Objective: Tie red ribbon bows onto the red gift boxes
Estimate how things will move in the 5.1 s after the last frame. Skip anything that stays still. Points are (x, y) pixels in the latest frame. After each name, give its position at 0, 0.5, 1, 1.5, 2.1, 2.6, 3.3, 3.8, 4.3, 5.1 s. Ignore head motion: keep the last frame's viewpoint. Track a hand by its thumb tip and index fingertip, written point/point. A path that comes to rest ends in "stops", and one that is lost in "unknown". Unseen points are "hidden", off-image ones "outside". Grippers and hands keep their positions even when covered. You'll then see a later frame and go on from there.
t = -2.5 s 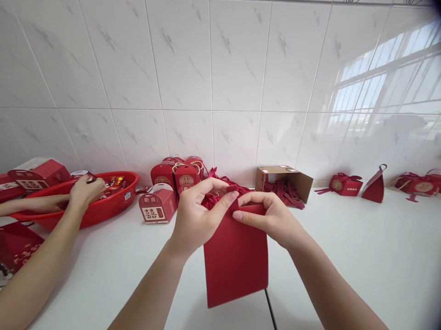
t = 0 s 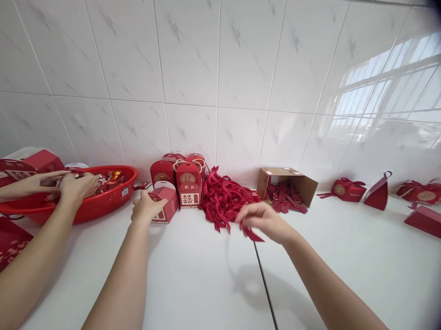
square red gift box with rounded flaps: (164, 204) (211, 228) (227, 242) (225, 244) (224, 246) (224, 246) (225, 244) (223, 245) (226, 250) (236, 260)
red satin ribbon: (249, 232) (285, 178) (259, 239) (254, 240) (251, 244) (251, 243) (240, 229) (295, 225) (282, 242) (269, 260)
left hand: (169, 198)/(152, 194) (199, 221)/(207, 212) (227, 218)/(229, 222) (225, 226)/(226, 230) (225, 227)/(227, 231) (225, 225)/(228, 228) (232, 206)/(239, 208) (225, 218)/(221, 200) (230, 226)/(227, 212) (231, 235)/(219, 230)
right hand: (247, 223)/(240, 225) (286, 179)/(282, 182) (257, 230)/(271, 236) (250, 235)/(265, 240) (249, 237)/(266, 240) (245, 231)/(260, 238) (238, 217)/(239, 212) (311, 210)/(300, 213) unknown

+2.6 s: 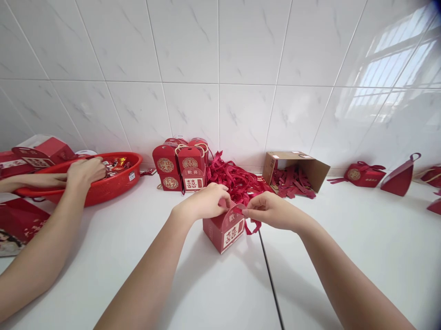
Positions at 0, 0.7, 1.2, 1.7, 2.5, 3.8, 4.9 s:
square red gift box with rounded flaps: (224, 228) (223, 227) (224, 227) (227, 231) (236, 241) (237, 246) (239, 248)
red satin ribbon: (251, 226) (241, 212) (300, 209) (284, 226) (269, 243) (274, 248) (275, 249)
left hand: (226, 209)/(229, 212) (232, 189)/(240, 192) (226, 201)/(223, 184) (231, 210)/(229, 196) (230, 217)/(218, 213) (233, 222)/(223, 218) (234, 224)/(225, 220)
right hand: (245, 214)/(261, 222) (238, 201)/(240, 196) (321, 191)/(307, 195) unknown

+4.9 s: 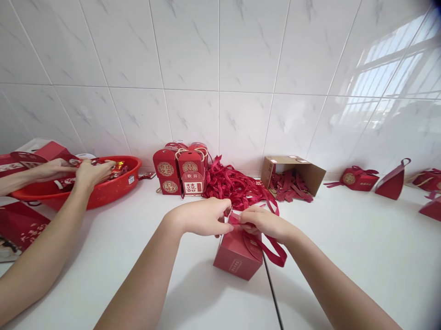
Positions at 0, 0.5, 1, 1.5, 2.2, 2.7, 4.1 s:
red satin ribbon: (275, 252) (255, 254) (238, 225) (233, 223) (243, 250) (242, 258) (238, 237)
left hand: (235, 228)/(225, 223) (229, 220)/(221, 226) (193, 178)/(194, 182) (212, 206)/(212, 207) (223, 247)/(204, 259) (231, 255)/(207, 264) (183, 243)/(183, 240)
right hand: (241, 223)/(257, 223) (229, 224)/(244, 231) (238, 198)/(239, 205) (255, 222)/(267, 236) (276, 247)/(285, 256) (267, 266)/(279, 271) (300, 218)/(294, 220)

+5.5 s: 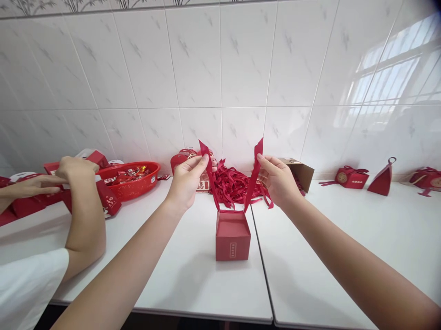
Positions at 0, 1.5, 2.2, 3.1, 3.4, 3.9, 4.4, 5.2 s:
square red gift box with rounded flaps: (233, 237) (233, 237) (233, 237) (231, 240) (233, 243) (234, 257) (234, 255) (230, 252)
red satin ribbon: (233, 211) (228, 211) (232, 218) (230, 225) (232, 225) (232, 227) (233, 232) (229, 233)
left hand: (211, 156)/(214, 159) (221, 181)/(223, 174) (193, 221)/(195, 220) (211, 220)/(208, 225) (219, 229)/(222, 236) (222, 233)/(235, 230) (228, 234)/(235, 239) (210, 228)/(207, 233)
right hand: (258, 156)/(259, 163) (238, 192)/(230, 193) (280, 212)/(280, 213) (251, 223)/(262, 227) (251, 213)/(255, 225) (231, 231)/(234, 238) (240, 239)/(242, 239) (254, 238)/(258, 240)

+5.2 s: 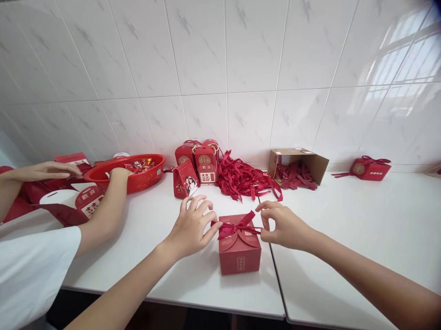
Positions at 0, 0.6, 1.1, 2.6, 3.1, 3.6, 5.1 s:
square red gift box with rounded flaps: (239, 247) (238, 252) hidden hidden hidden hidden (317, 156)
red satin ribbon: (238, 227) (229, 227) hidden hidden hidden hidden (321, 148)
dark red strap handle: hidden hidden hidden hidden hidden (289, 166) (230, 164)
left hand: (218, 223)/(214, 227) (227, 228)/(219, 225) (195, 210)/(189, 204) unknown
right hand: (264, 233)/(269, 235) (233, 258)/(225, 221) unknown

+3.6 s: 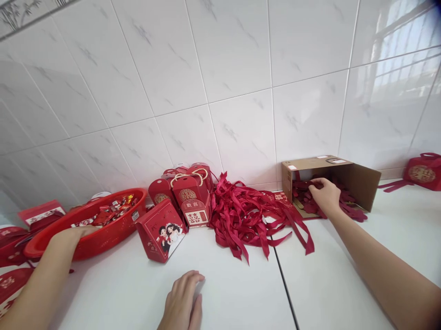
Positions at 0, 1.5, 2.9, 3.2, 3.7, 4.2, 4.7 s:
red gift box with wedding couple print: (161, 231) (161, 231) (161, 231) (163, 235) (210, 300) (210, 328) (207, 325)

